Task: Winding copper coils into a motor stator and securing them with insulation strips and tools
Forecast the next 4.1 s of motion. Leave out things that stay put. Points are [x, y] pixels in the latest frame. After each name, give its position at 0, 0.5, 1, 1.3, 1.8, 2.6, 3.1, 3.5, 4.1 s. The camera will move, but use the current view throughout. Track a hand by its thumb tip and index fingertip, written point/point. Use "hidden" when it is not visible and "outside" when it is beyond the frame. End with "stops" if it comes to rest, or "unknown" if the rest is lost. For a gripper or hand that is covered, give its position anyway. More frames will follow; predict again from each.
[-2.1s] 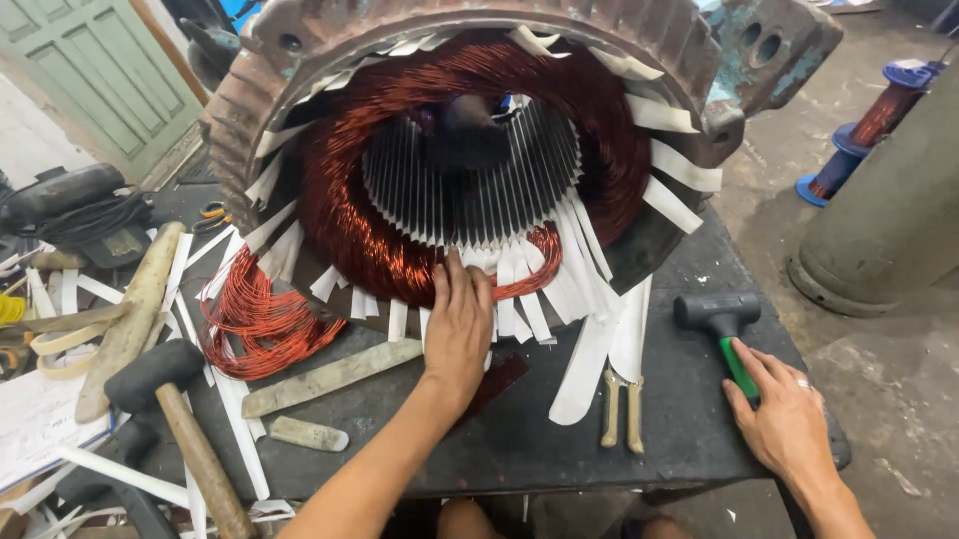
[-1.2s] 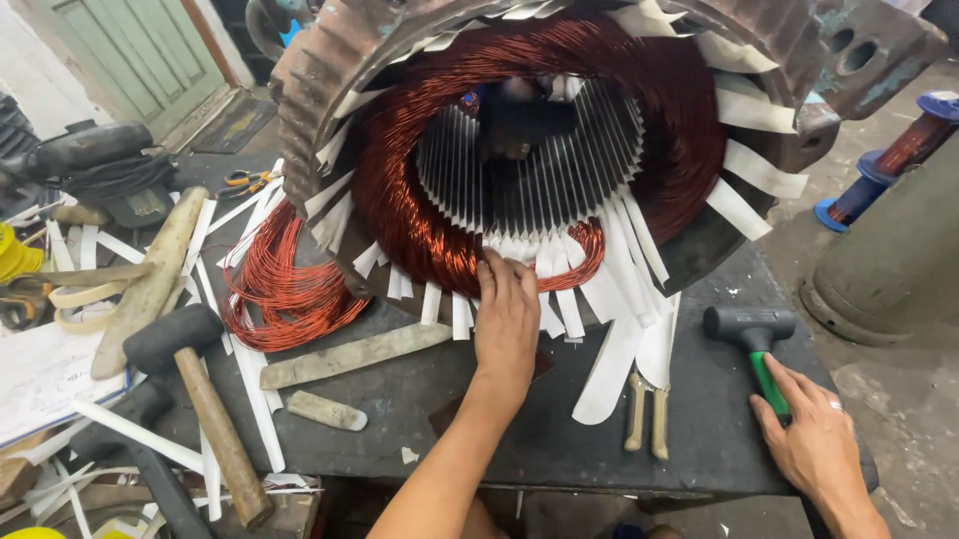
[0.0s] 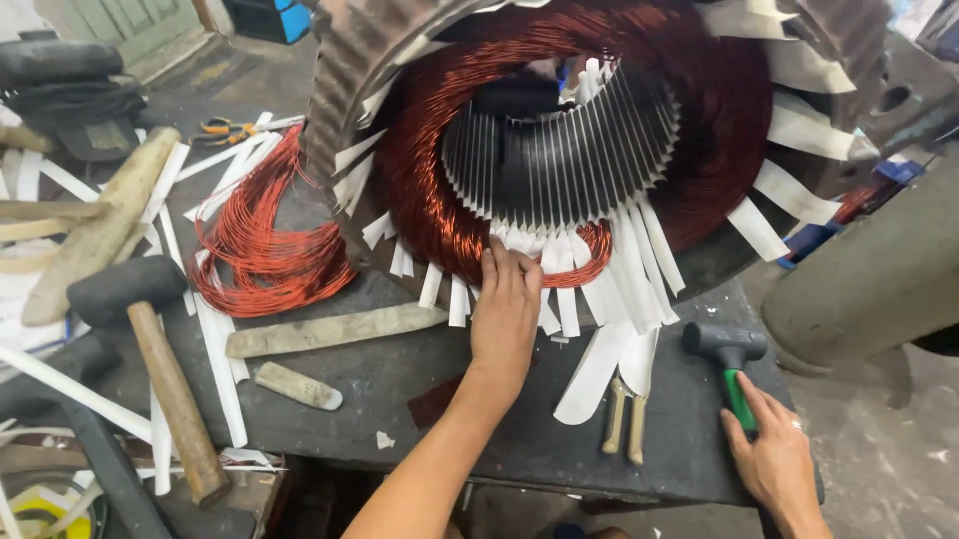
black rubber mallet with green handle: [743, 410] [743, 410] [743, 410] [743, 410] [740, 405] [725, 334] [618, 217] [613, 201] [635, 219]
flat dark red strip tool: [444, 398] [444, 398] [444, 398] [444, 398] [475, 381] [565, 192] [581, 225] [571, 227] hidden
left hand: [522, 306]/[516, 258] [522, 296]/[518, 259] [612, 447]/[583, 418] [598, 441]/[575, 429] [456, 396]/[443, 396] [613, 248]/[614, 263] [615, 238]/[622, 264] [622, 247]/[629, 268] [627, 255]/[634, 272]
right hand: [727, 416]/[739, 374] [724, 414]/[736, 372] [724, 415]/[736, 374] [727, 416]/[739, 377] [728, 416]/[748, 394] [711, 372]/[690, 262] [609, 228]/[593, 189] [616, 225]/[600, 188] [637, 232]/[621, 196]

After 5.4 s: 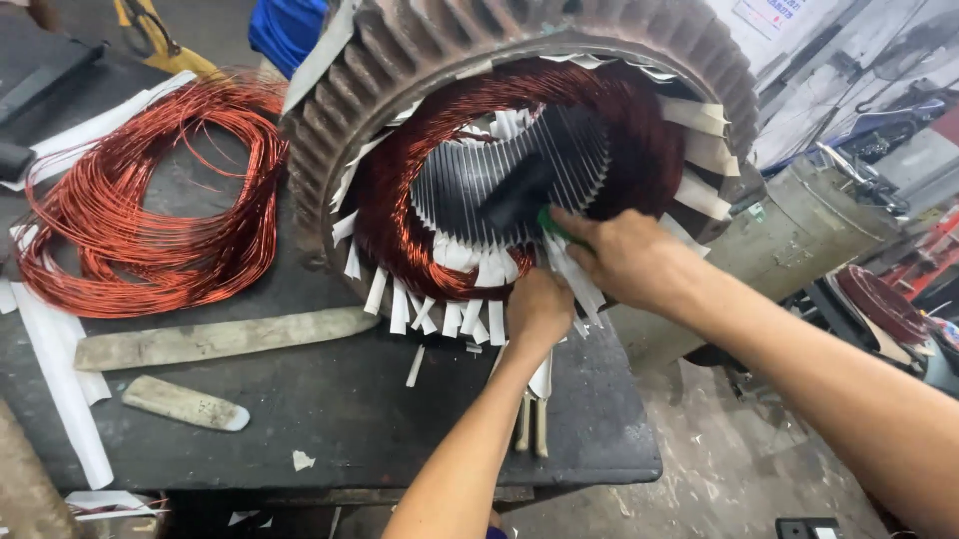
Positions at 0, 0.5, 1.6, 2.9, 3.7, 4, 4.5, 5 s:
black rubber mallet with green handle: [572, 237] [548, 235] [564, 255] [575, 201] [555, 208] [566, 253] [562, 253] [556, 235]
left hand: [556, 278]/[558, 294] [565, 274]/[561, 293] [557, 280]/[557, 294] [538, 268]/[545, 275] [548, 278]/[550, 290] [542, 277]/[542, 280] [546, 272]/[552, 282] [547, 278]/[549, 291]
right hand: [572, 252]/[555, 221] [559, 253]/[540, 220] [572, 265]/[557, 236] [579, 216]/[569, 177] [560, 228]/[543, 195] [566, 250]/[549, 219] [563, 259]/[546, 234] [571, 254]/[551, 220]

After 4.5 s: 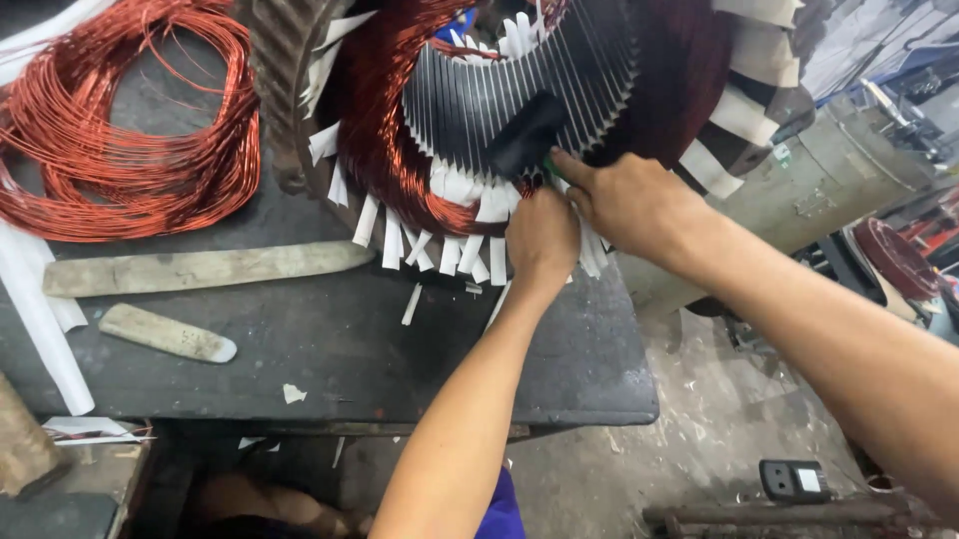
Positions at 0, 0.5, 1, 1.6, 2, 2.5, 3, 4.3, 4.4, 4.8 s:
black rubber mallet with green handle: [575, 186] [570, 163] [655, 375] [615, 347] stops
flat dark red strip tool: [543, 178] [544, 178] [421, 364] [403, 320] [403, 320] [403, 320] [405, 325] [404, 326] [415, 339] [471, 215]
left hand: [556, 208]/[561, 220] [556, 214]/[557, 230] [404, 411]/[387, 424] [524, 284]/[534, 244] [559, 252]/[574, 199] [549, 248]/[571, 194] [444, 316]/[460, 301] [346, 337]/[352, 330] [343, 343]/[358, 332] [432, 258]/[428, 257]
right hand: [577, 191]/[559, 163] [587, 184]/[565, 146] [642, 382]/[661, 351] [603, 355]/[607, 322] [602, 354]/[607, 320] [600, 351]/[605, 320] [600, 344]/[606, 312] [603, 336]/[607, 298] [602, 333]/[606, 297] [598, 347]/[618, 318]

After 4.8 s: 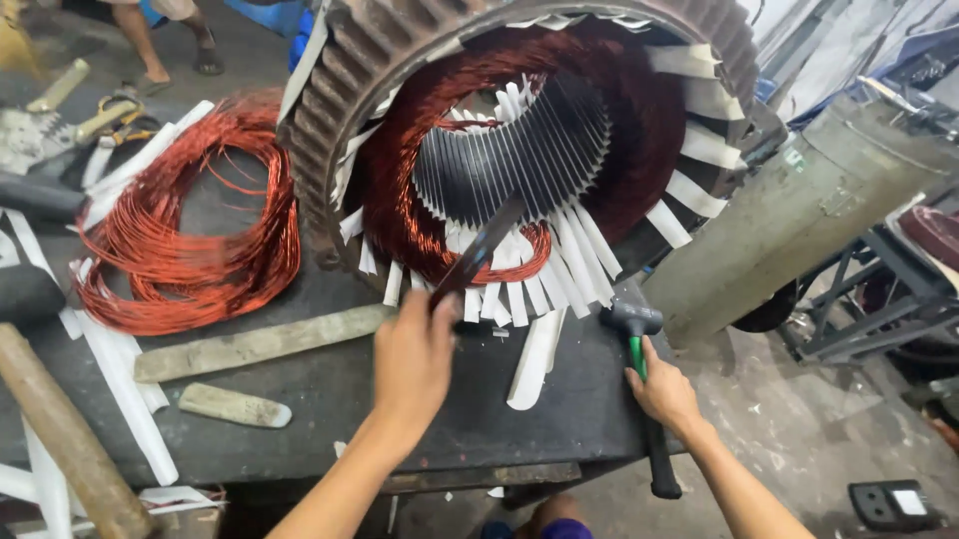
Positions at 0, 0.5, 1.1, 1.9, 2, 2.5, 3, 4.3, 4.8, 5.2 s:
black rubber mallet with green handle: [641, 368] [802, 395] [702, 320] hidden hidden hidden hidden hidden hidden [521, 108]
flat dark red strip tool: [474, 256] [494, 138] [494, 135] [498, 131] [499, 132] [508, 135] hidden [502, 150] [502, 142] [506, 150]
left hand: [445, 298]/[443, 299] [508, 165]/[526, 182] [515, 154]/[525, 174] [522, 153]/[525, 159] [523, 148]/[526, 154] [528, 152]/[530, 155] [543, 193]/[546, 201] [533, 178]/[539, 186] [530, 170]/[535, 176] [535, 172]/[539, 185]
right hand: [627, 366]/[642, 335] [792, 426]/[795, 349] [710, 363]/[699, 278] [527, 114]/[534, 118] [522, 124]/[526, 127] [528, 113]/[533, 120] [505, 95]/[511, 93] [504, 97]/[518, 106] [523, 118]/[532, 121] [506, 106]/[495, 93]

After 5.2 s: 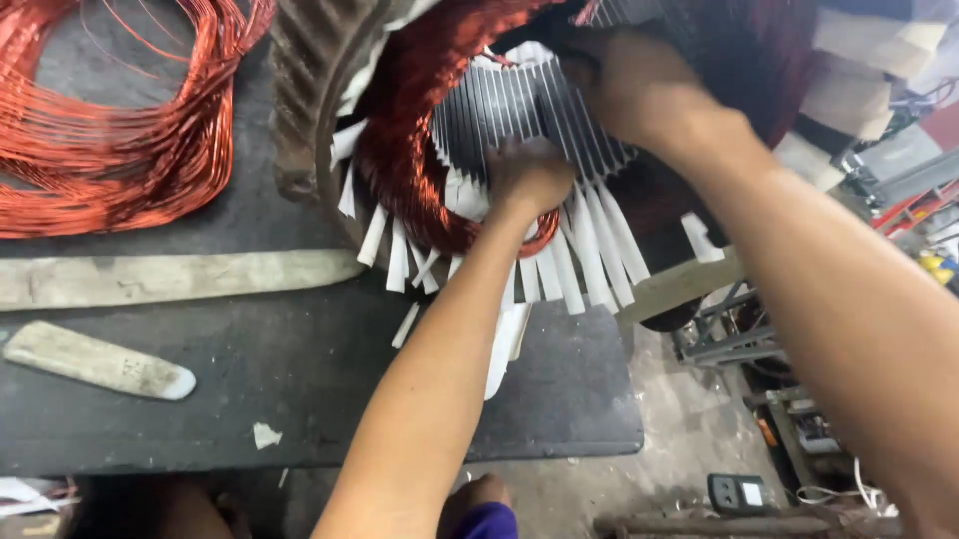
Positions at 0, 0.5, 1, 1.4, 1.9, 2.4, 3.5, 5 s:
black rubber mallet with green handle: [592, 72] [596, 72] [592, 80] [611, 82] [580, 132] [591, 55] hidden [587, 47]
flat dark red strip tool: [542, 117] [547, 130] [544, 140] [546, 129] [554, 134] [546, 132] [530, 94] [534, 89]
left hand: [563, 153]/[558, 169] [563, 170]/[560, 180] [575, 206]/[571, 220] [573, 182]/[572, 191] [573, 177]/[563, 169] [575, 212]/[569, 211] [551, 152]/[559, 165] [547, 124]/[554, 138]
right hand: [567, 62]/[552, 41] [586, 87]/[582, 91] [585, 93]/[577, 65] [589, 100]/[572, 54] [594, 134]/[599, 124] [568, 75]/[576, 68] [560, 28]/[580, 42] [565, 58]/[576, 77]

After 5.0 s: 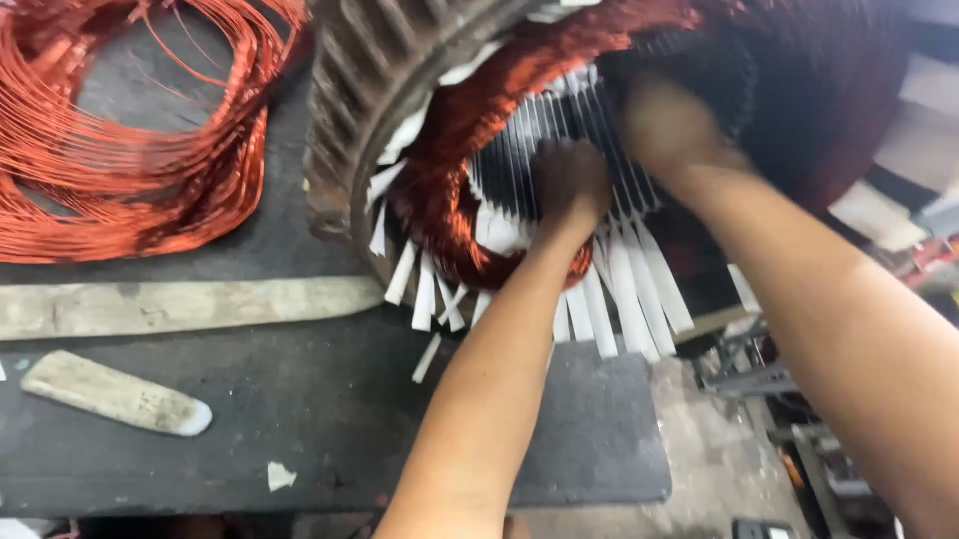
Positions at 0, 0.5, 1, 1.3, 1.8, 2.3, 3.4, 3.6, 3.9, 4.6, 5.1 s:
black rubber mallet with green handle: [629, 82] [632, 84] [635, 86] [617, 96] [613, 100] [624, 176] [713, 201] [689, 217] [657, 236] [736, 515] [606, 426]
flat dark red strip tool: [571, 123] [571, 122] [571, 129] [575, 132] [572, 130] [593, 211] [595, 214] [586, 215] [584, 224] [460, 471] [443, 418]
left hand: [584, 158]/[590, 172] [587, 185]/[594, 196] [589, 176]/[590, 190] [589, 180]/[590, 194] [588, 181]/[588, 188] [613, 266]/[601, 272] [605, 260]/[589, 269] [600, 262]/[581, 271] [599, 251]/[579, 262] [435, 535]/outside [414, 424]/[396, 404]
right hand: [606, 94]/[616, 112] [621, 83]/[621, 100] [620, 72]/[630, 88] [594, 88]/[598, 88] [595, 106]/[612, 105] [621, 174]/[612, 152] [707, 210]/[686, 166] [691, 224]/[669, 183] [654, 240]/[635, 212] [738, 503]/[756, 446] [584, 423]/[592, 402]

